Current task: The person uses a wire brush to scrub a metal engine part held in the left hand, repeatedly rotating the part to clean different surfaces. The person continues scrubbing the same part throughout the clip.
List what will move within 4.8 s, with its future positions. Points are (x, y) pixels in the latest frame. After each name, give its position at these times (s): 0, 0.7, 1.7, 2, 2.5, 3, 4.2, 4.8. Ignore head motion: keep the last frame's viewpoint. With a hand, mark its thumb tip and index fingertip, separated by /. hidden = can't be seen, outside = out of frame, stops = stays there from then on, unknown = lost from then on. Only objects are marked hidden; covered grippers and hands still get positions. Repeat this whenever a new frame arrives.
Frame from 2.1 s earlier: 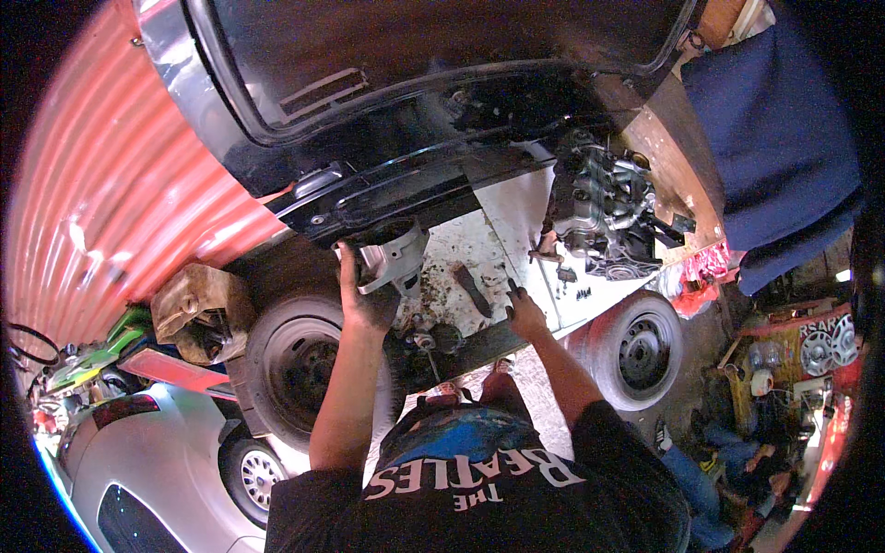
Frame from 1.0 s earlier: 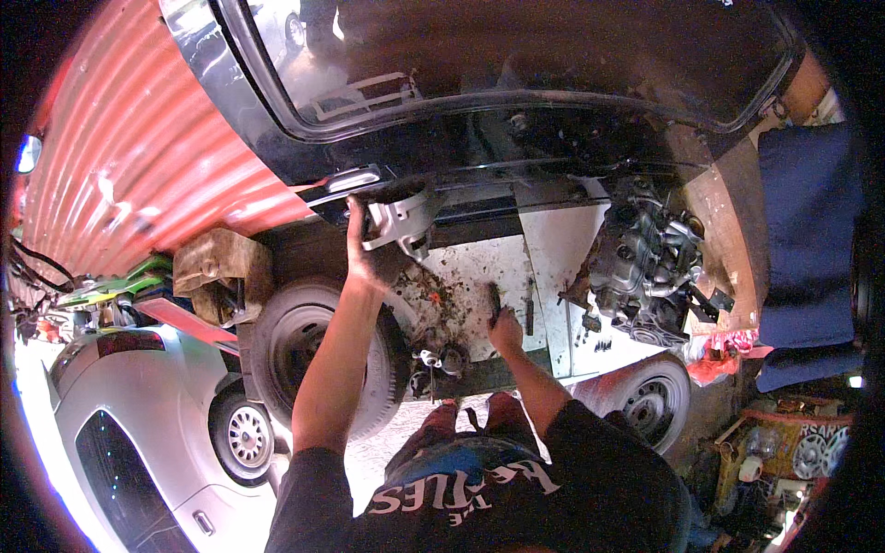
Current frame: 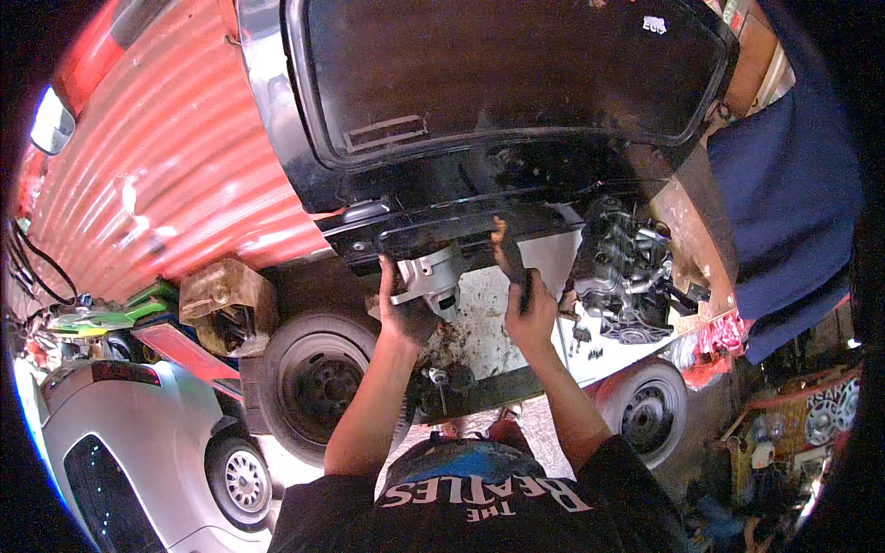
silver metal engine housing: (429, 278) (417, 295) (408, 281) (417, 286) (461, 303) (486, 283) (440, 299) (464, 312)
dark flat wooden brush: (509, 259) (463, 288) (441, 366) (461, 370) (517, 361) (545, 365) (526, 389) (539, 395)
left hand: (378, 256)/(422, 238) (356, 271)/(409, 246) (337, 268)/(398, 238) (346, 271)/(409, 241) (390, 287)/(449, 252) (417, 302)/(474, 263) (370, 339)/(398, 270) (404, 365)/(433, 258)
right hand: (506, 285)/(519, 275) (461, 325)/(469, 313) (469, 375)/(476, 341) (487, 377)/(483, 370) (508, 388)/(510, 373) (528, 385)/(546, 364) (526, 397)/(535, 376) (536, 395)/(540, 373)

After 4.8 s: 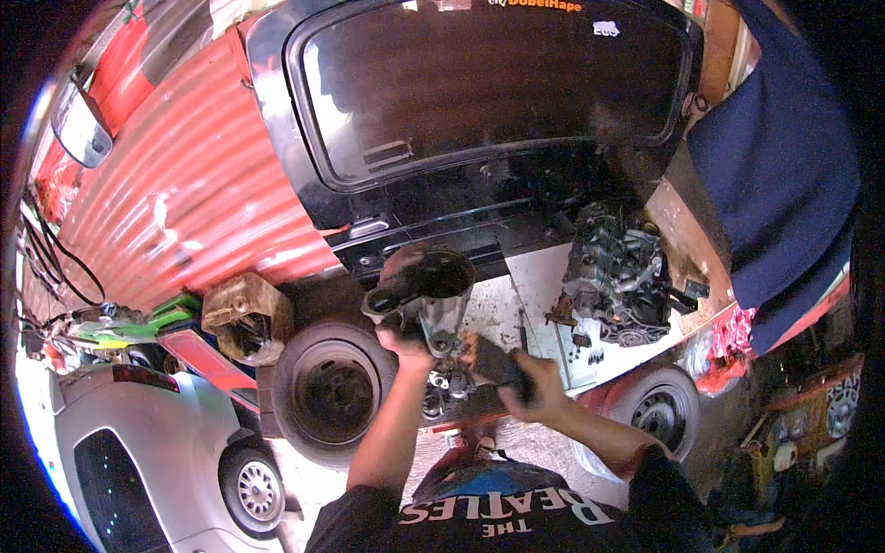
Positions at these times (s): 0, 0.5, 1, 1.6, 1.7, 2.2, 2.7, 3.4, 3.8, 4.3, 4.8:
silver metal engine housing: (426, 290) (448, 293) (440, 288) (440, 273) (429, 272) (423, 262) (416, 268) (404, 281) stops
dark flat wooden brush: (495, 364) (505, 351) (516, 320) (493, 312) (525, 282) (484, 248) (476, 256) (449, 286) (484, 265) (479, 261) (475, 269)
left hand: (373, 329)/(403, 251) (443, 341)/(437, 257) (457, 305)/(433, 252) (404, 286)/(432, 236) (396, 277)/(422, 238) (391, 254)/(409, 252) (385, 253)/(406, 259) (358, 261)/(397, 250) (351, 263)/(390, 240) stops
right hand: (504, 373)/(509, 355) (506, 379)/(514, 357) (514, 359)/(518, 336) (500, 337)/(513, 313) (519, 317)/(538, 296) (490, 277)/(504, 264) (478, 284)/(492, 273) (456, 307)/(473, 300) (472, 296)/(489, 287) (469, 294)/(486, 287) (467, 301)/(485, 290)

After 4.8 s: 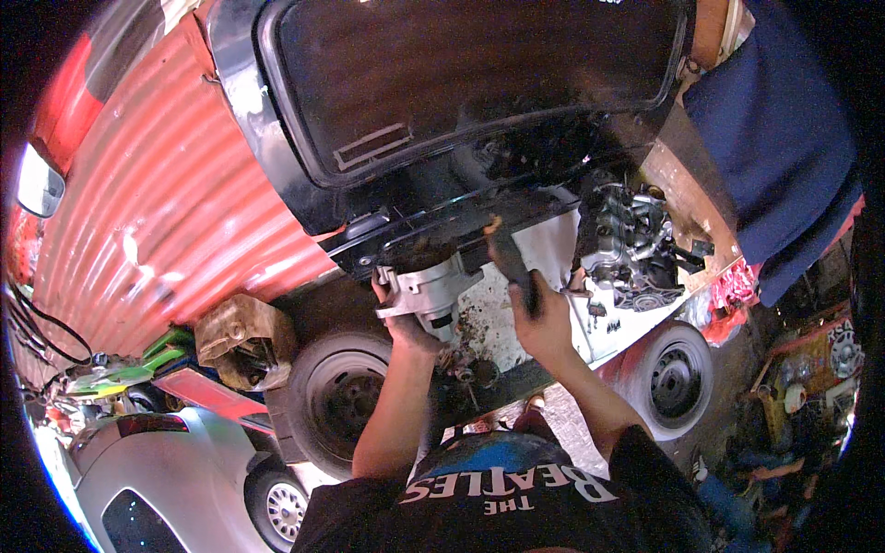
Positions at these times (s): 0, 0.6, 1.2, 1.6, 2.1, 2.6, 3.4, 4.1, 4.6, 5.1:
silver metal engine housing: (426, 286) (433, 288) (440, 277) (440, 284) (438, 278) (436, 270) (441, 275) (440, 281) (432, 282) (457, 269)
dark flat wooden brush: (509, 259) (481, 295) (472, 296) (513, 232) (515, 237) (517, 229) (500, 261) (520, 241) (536, 229) (542, 244)
left hand: (371, 278)/(411, 241) (384, 275)/(428, 249) (385, 261)/(432, 244) (379, 264)/(427, 243) (375, 265)/(415, 240) (371, 270)/(398, 247) (395, 275)/(418, 275) (381, 285)/(402, 265) (359, 264)/(392, 246) (376, 264)/(410, 246)
right hand: (507, 295)/(521, 280) (502, 305)/(524, 288) (498, 312)/(510, 290) (516, 275)/(535, 251) (519, 281)/(536, 259) (518, 268)/(531, 251) (519, 295)/(530, 272) (521, 284)/(538, 269) (539, 259)/(546, 243) (512, 270)/(514, 260)

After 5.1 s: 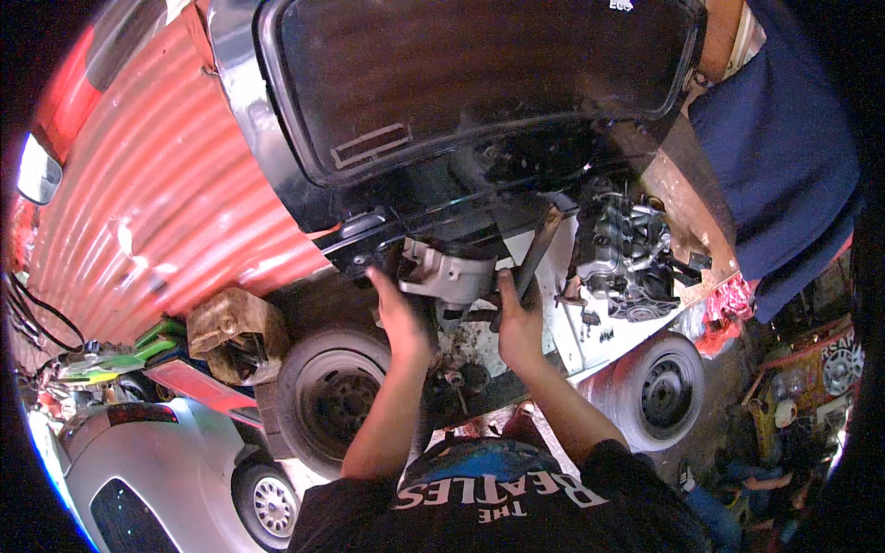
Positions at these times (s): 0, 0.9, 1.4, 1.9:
silver metal engine housing: (449, 275) (436, 272) (425, 271) (419, 283)
dark flat wooden brush: (536, 253) (530, 229) (523, 243) (501, 278)
left hand: (367, 267)/(403, 250) (380, 264)/(404, 247) (373, 271)/(401, 248) (385, 267)/(427, 238)
right hand: (505, 278)/(507, 268) (537, 267)/(559, 254) (523, 285)/(539, 272) (518, 316)/(521, 299)

